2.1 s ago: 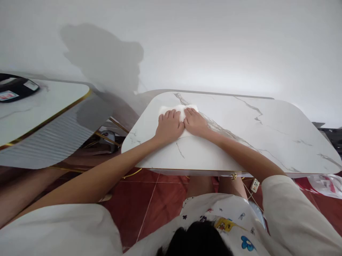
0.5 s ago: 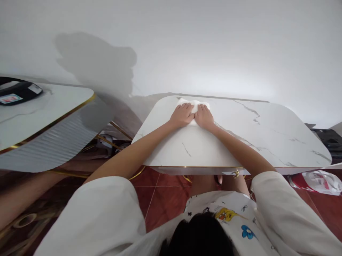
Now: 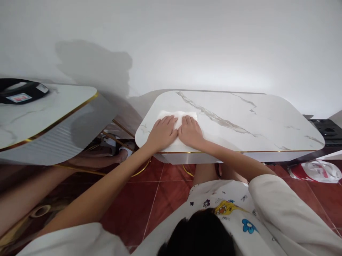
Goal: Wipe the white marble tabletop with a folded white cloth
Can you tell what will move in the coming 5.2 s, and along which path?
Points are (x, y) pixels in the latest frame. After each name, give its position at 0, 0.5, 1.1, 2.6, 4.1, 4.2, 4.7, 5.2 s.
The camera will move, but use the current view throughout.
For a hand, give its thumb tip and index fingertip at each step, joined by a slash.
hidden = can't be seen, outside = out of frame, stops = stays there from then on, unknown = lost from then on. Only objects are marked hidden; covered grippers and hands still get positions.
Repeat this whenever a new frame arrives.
folded white cloth: (178, 127) (193, 134) (194, 102) (204, 99) (205, 109) (203, 105) (199, 94) (210, 93)
left hand: (175, 129)/(177, 119) (192, 140)/(193, 129) (193, 106)/(195, 102) (203, 103)/(205, 99) (205, 113)/(205, 109) (203, 109)/(203, 105) (199, 97)/(199, 94) (209, 95)/(210, 93)
right hand: (181, 126)/(181, 117) (197, 136)/(195, 126) (198, 103)/(196, 101) (207, 100)/(206, 98) (209, 110)/(206, 106) (206, 106)/(203, 102) (202, 95)/(199, 91) (212, 94)/(211, 92)

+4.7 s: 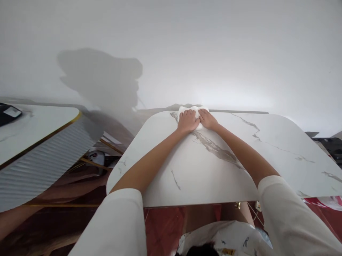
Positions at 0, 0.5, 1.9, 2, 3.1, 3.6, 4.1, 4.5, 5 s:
folded white cloth: (196, 115) (208, 113) (195, 171) (199, 169) (205, 113) (212, 113) (206, 128) (197, 154) (214, 163)
left hand: (196, 118)/(197, 115) (207, 116)/(208, 113) (194, 180)/(193, 163) (198, 179)/(197, 162) (206, 115)/(206, 112) (212, 117)/(213, 113) (205, 132)/(208, 125) (196, 162)/(197, 148) (215, 170)/(213, 155)
right hand: (199, 116)/(197, 111) (211, 114)/(210, 111) (199, 172)/(197, 157) (204, 171)/(202, 156) (210, 111)/(206, 114) (216, 114)/(213, 114) (211, 128)/(208, 125) (201, 156)/(200, 145) (219, 164)/(214, 152)

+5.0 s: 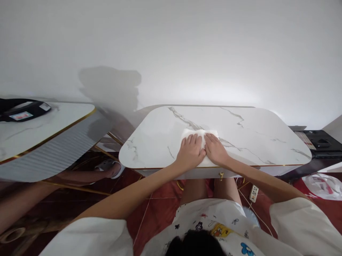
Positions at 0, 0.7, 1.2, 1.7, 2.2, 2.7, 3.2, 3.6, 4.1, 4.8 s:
folded white cloth: (201, 144) (200, 113) (202, 107) (209, 108) (209, 122) (209, 146) (220, 134) (216, 119) (214, 110) (220, 109)
left hand: (201, 148)/(201, 138) (202, 115)/(201, 112) (203, 108)/(202, 106) (209, 110)/(209, 107) (209, 125)/(210, 121) (211, 153)/(211, 140) (222, 138)/(221, 133) (216, 119)/(218, 117) (213, 109)/(215, 107) (220, 108)/(221, 107)
right hand: (205, 144)/(203, 136) (204, 112)/(201, 111) (206, 106)/(203, 107) (212, 108)/(209, 107) (213, 123)/(211, 119) (215, 149)/(211, 138) (225, 135)/(220, 128) (221, 118)/(217, 120) (217, 108)/(214, 109) (224, 108)/(221, 108)

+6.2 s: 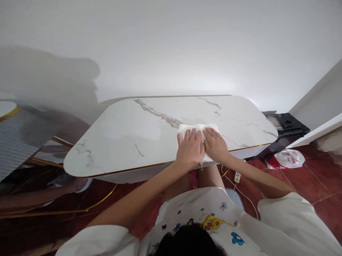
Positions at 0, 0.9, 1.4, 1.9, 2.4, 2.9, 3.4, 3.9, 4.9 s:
folded white cloth: (200, 139) (200, 107) (199, 98) (204, 98) (209, 110) (211, 133) (223, 129) (208, 108) (207, 99)
left hand: (201, 142)/(203, 132) (201, 106)/(201, 106) (200, 98)/(200, 98) (206, 98)/(206, 98) (210, 109)/(210, 108) (214, 134)/(212, 125) (226, 128)/(224, 124) (211, 107)/(210, 107) (211, 98)/(210, 97)
right hand: (205, 139)/(200, 130) (204, 105)/(201, 105) (204, 97)/(200, 97) (209, 97)/(206, 96) (214, 108)/(210, 106) (217, 130)/(213, 124) (229, 126)/(223, 120) (213, 106)/(209, 104) (213, 97)/(210, 96)

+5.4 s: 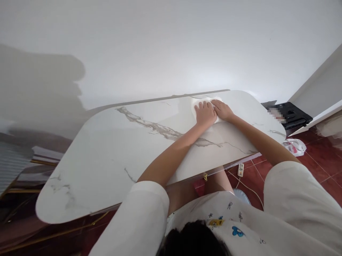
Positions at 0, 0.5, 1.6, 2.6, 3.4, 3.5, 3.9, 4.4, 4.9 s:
folded white cloth: (208, 109) (221, 133) (224, 112) (211, 95) (226, 109) (226, 110) (228, 124) (234, 133) (242, 122)
left hand: (212, 109)/(210, 106) (228, 134)/(223, 124) (231, 113)/(227, 108) (216, 94)/(214, 92) (233, 108)/(230, 106) (233, 111)/(230, 107) (235, 125)/(231, 120) (243, 135)/(237, 127) (250, 123)/(245, 116)
right hand: (213, 105)/(208, 102) (227, 128)/(221, 121) (231, 110)/(226, 106) (216, 92)/(212, 91) (233, 107)/(228, 103) (233, 108)/(228, 105) (235, 122)/(229, 116) (242, 132)/(234, 124) (249, 119)/(242, 114)

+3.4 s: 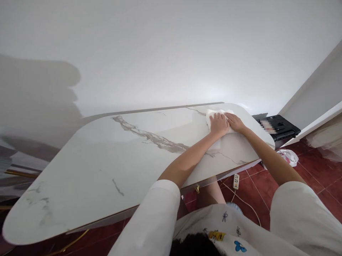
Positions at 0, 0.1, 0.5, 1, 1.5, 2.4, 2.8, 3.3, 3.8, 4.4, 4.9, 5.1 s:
folded white cloth: (220, 120) (220, 122) (222, 135) (226, 144) (234, 133) (211, 108) (214, 107) (224, 113) (227, 124) (236, 142) (241, 131) (236, 124)
left hand: (226, 120)/(223, 117) (226, 122)/(223, 119) (228, 136)/(224, 131) (235, 146)/(230, 138) (242, 134)/(237, 128) (216, 108)/(215, 107) (219, 105)/(218, 104) (229, 113)/(228, 111) (234, 126)/(232, 123) (246, 144)/(240, 136) (250, 132)/(244, 126) (243, 124)/(239, 120)
right hand: (226, 118)/(222, 115) (226, 120)/(222, 116) (228, 133)/(222, 127) (235, 142)/(227, 135) (241, 130)/(235, 126) (218, 107)/(213, 104) (221, 105)/(217, 102) (231, 112)/(226, 109) (235, 124)/(230, 118) (245, 139)/(238, 133) (249, 128)/(243, 124) (243, 121)/(238, 117)

